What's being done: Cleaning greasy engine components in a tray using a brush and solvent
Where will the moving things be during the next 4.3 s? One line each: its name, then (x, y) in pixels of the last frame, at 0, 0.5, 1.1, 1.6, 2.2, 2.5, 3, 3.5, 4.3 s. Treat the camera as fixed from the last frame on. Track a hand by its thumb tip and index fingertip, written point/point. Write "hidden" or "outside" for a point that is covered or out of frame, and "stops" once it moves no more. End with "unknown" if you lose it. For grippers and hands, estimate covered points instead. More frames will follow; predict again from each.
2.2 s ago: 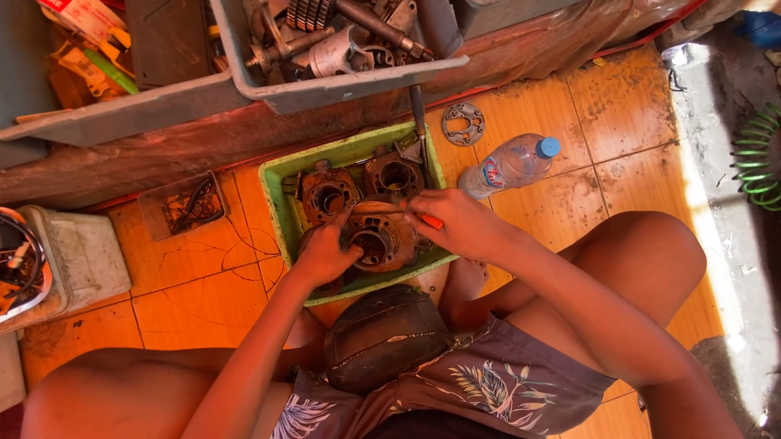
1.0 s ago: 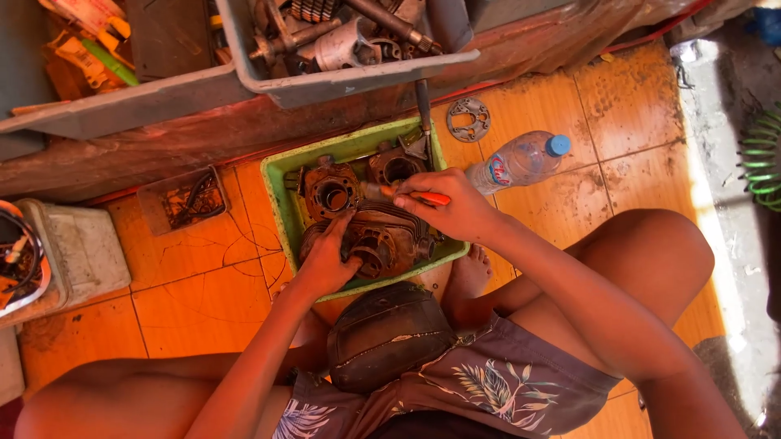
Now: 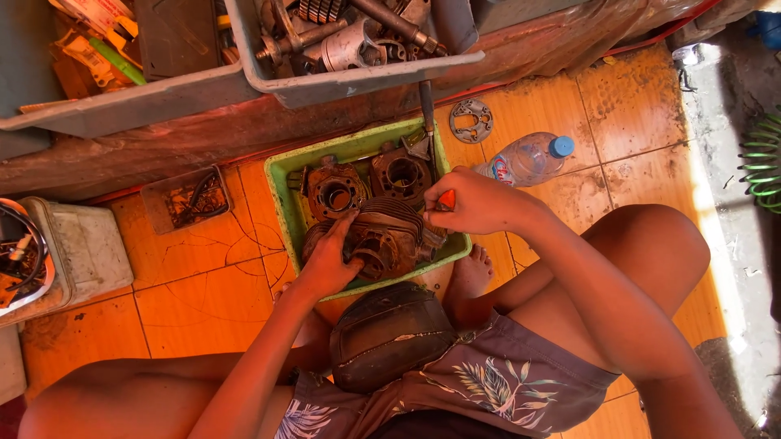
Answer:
orange-handled paintbrush: (439, 205) (441, 209) (441, 209) (418, 199) (408, 194) (399, 200) (395, 211) (384, 218) (384, 230)
right hand: (430, 218)/(433, 211) (432, 219)/(432, 222) (431, 217)/(428, 215) (406, 204)/(407, 204) (400, 197)/(401, 187) (394, 209)/(397, 201) (385, 218)/(394, 218) (379, 224)/(385, 225) (380, 231)/(385, 235)

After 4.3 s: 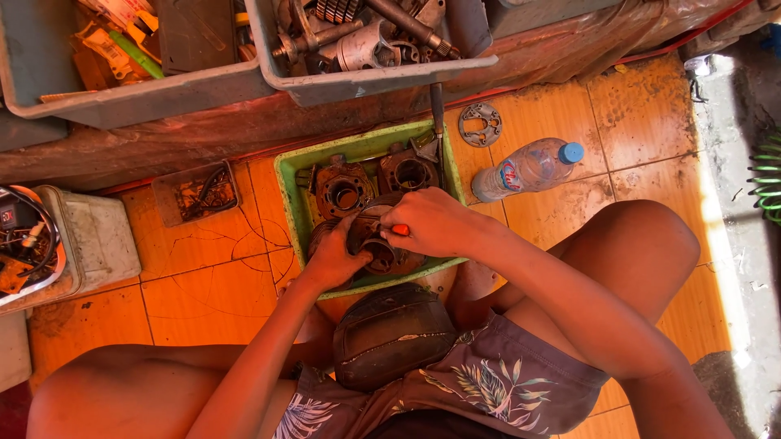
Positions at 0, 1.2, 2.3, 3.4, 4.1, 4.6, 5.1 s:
orange-handled paintbrush: (390, 229) (388, 232) (385, 221) (383, 228) (385, 218) (402, 227) (423, 224)
right hand: (387, 230)/(392, 234) (387, 238)/(413, 243) (384, 226)/(395, 230) (384, 236)/(385, 235) (381, 220)/(380, 219) (401, 240)/(403, 241) (424, 239)/(422, 237)

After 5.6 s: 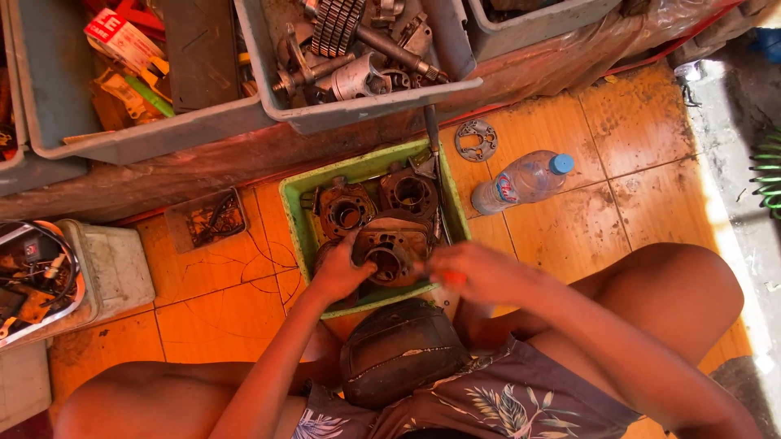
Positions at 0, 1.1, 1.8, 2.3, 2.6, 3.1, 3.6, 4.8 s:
orange-handled paintbrush: (436, 273) (433, 300) (435, 284) (446, 223) (441, 263) (441, 261) (440, 247) (433, 276)
right hand: (438, 280)/(430, 279) (436, 308)/(431, 312) (433, 289)/(429, 289) (444, 227)/(436, 222) (434, 266)/(431, 269) (436, 265)/(426, 262) (433, 250)/(426, 251) (429, 275)/(429, 283)

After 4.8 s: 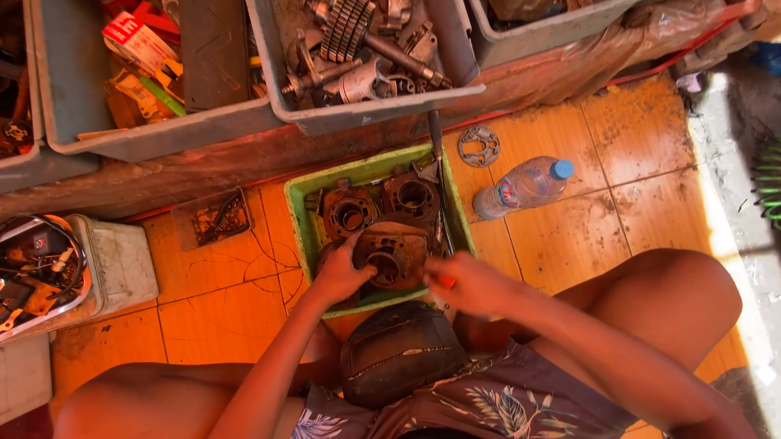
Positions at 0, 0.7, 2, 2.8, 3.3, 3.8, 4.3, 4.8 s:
orange-handled paintbrush: (434, 278) (426, 308) (438, 249) (438, 230) (437, 223) (446, 222) (443, 228) (418, 232)
left hand: (378, 268)/(361, 232) (378, 270)/(361, 234) (382, 267)/(358, 231) (367, 282)/(350, 240) (364, 286)/(350, 247) stops
right hand: (431, 277)/(430, 285) (429, 311)/(435, 311) (437, 261)/(430, 249) (430, 238)/(426, 240) (431, 227)/(428, 224) (438, 224)/(434, 231) (435, 235)/(437, 246) (412, 236)/(403, 235)

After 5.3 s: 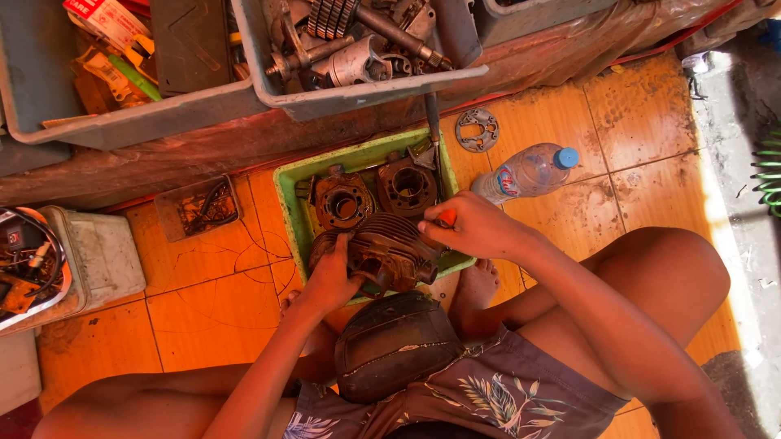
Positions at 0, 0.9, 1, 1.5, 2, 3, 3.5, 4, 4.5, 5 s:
orange-handled paintbrush: (439, 223) (423, 202) (411, 207) (406, 207) (405, 205) (390, 228) (380, 226) (366, 233) stops
right hand: (430, 227)/(426, 236) (416, 209)/(437, 230) (406, 203)/(411, 217) (394, 202)/(400, 215) (392, 203)/(405, 221) (374, 227)/(390, 240) (369, 230)/(398, 242) (357, 234)/(383, 243) (352, 229)/(372, 238) (356, 236)/(387, 245)

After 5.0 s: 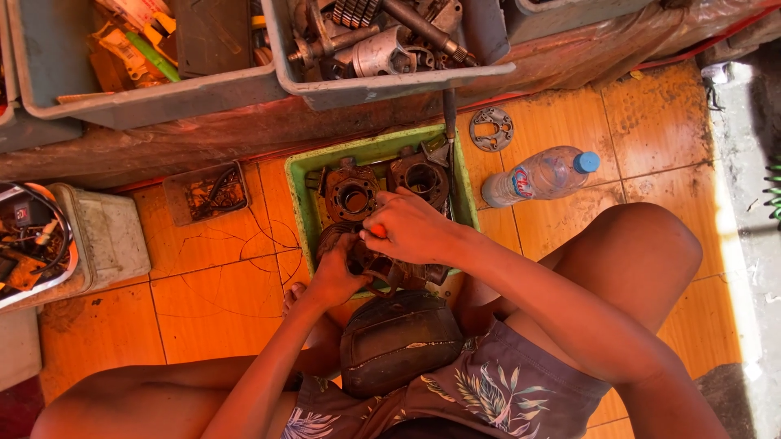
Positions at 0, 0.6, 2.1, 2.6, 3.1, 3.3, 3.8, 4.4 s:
orange-handled paintbrush: (372, 232) (419, 228) (472, 245) (467, 261) (480, 241) (478, 245) (471, 258) (473, 240)
finned metal engine cylinder: (392, 259) (393, 251) (398, 245) stops
left hand: (371, 274)/(361, 241) (370, 273)/(358, 235) (372, 253)/(374, 208) (376, 250)/(378, 204) (371, 254)/(380, 204) (369, 254)/(380, 203) (365, 256)/(379, 206) (364, 260)/(378, 208)
right hand: (365, 233)/(395, 244) (403, 226)/(421, 244) (460, 252)/(466, 253) (472, 273)/(460, 269) (485, 246)/(474, 247) (480, 253)/(466, 255) (477, 269)/(460, 270) (472, 249)/(465, 247)

